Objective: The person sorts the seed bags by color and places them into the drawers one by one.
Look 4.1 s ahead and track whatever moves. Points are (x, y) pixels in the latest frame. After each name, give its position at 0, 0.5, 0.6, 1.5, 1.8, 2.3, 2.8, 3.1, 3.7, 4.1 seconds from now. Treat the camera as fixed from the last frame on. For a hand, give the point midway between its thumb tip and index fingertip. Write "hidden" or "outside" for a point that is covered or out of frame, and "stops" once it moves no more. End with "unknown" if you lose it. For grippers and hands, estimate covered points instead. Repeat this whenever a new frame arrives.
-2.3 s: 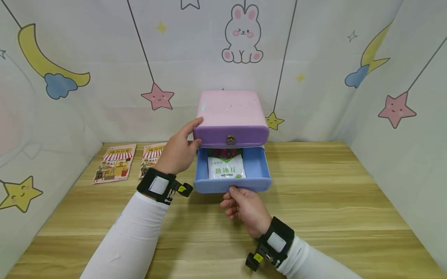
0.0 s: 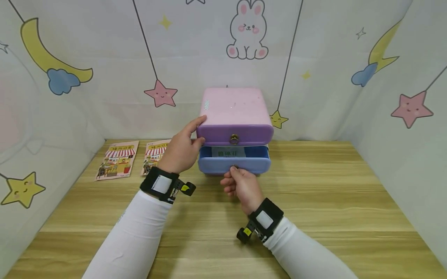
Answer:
blue drawer: (234, 161) (234, 158) (234, 157) (234, 154) stops
right hand: (225, 172) (225, 166) (225, 166) (225, 160) (225, 160) (225, 159) (225, 158) (225, 158) (225, 160) (228, 165)

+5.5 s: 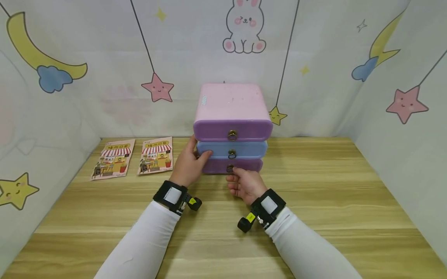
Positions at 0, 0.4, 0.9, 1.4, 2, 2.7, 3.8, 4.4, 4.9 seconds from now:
purple drawer: (231, 165) (231, 165) (231, 164) (231, 164) (231, 167) (231, 170) (232, 174) (232, 176) (232, 178)
right hand: (228, 169) (226, 169) (224, 170) (226, 169) (225, 172) (227, 175) (227, 182) (227, 186) (227, 190)

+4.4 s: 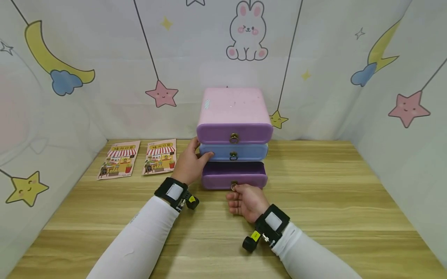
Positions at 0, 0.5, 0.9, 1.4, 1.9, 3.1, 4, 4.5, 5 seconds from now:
right hand: (229, 187) (229, 190) (229, 194) (229, 197) (228, 201) (229, 204) (227, 212) (245, 189) (270, 170)

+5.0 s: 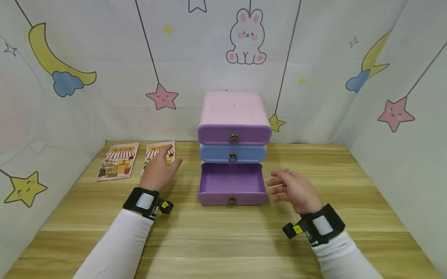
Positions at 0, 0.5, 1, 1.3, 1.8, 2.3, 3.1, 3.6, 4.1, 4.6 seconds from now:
pink seed bag with striped awning picture: (156, 153) (156, 153) (160, 157) (160, 157) (161, 160) (162, 165) (161, 167) (159, 167) (161, 165) (157, 152)
left hand: (174, 150) (159, 156) (159, 164) (159, 168) (159, 172) (157, 182) (152, 175) (155, 177) (149, 167) (146, 158)
right hand: (268, 172) (283, 164) (291, 162) (292, 163) (290, 165) (289, 166) (288, 167) (288, 167) (287, 167) (288, 164)

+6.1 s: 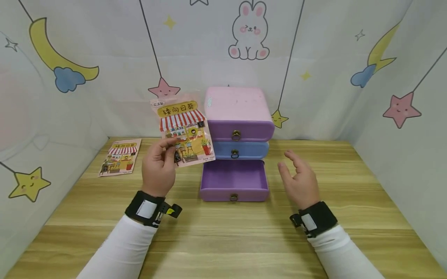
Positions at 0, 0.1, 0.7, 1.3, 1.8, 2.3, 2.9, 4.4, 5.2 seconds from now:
pink seed bag with striped awning picture: (183, 129) (188, 132) (218, 144) (231, 155) (232, 156) (236, 156) (239, 156) (233, 176) (236, 186)
left hand: (173, 143) (178, 145) (204, 156) (216, 165) (218, 166) (213, 163) (199, 156) (190, 157) (191, 157)
right hand: (277, 157) (275, 157) (254, 158) (243, 157) (244, 160) (248, 160) (250, 160) (245, 172) (246, 175)

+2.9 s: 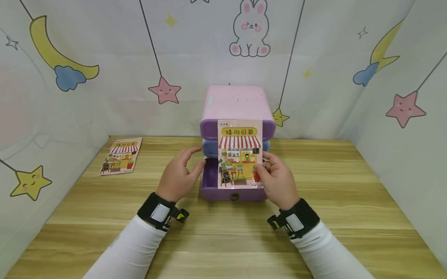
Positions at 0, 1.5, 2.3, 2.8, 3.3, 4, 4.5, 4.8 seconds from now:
pink seed bag with striped awning picture: (240, 154) (234, 174) (237, 184) (238, 189) (241, 186) (244, 177) (241, 173) (237, 171)
left hand: (201, 154) (192, 156) (192, 155) unknown
right hand: (252, 158) (246, 170) (247, 173) (246, 177) (249, 177) (252, 170) (250, 167) (247, 169)

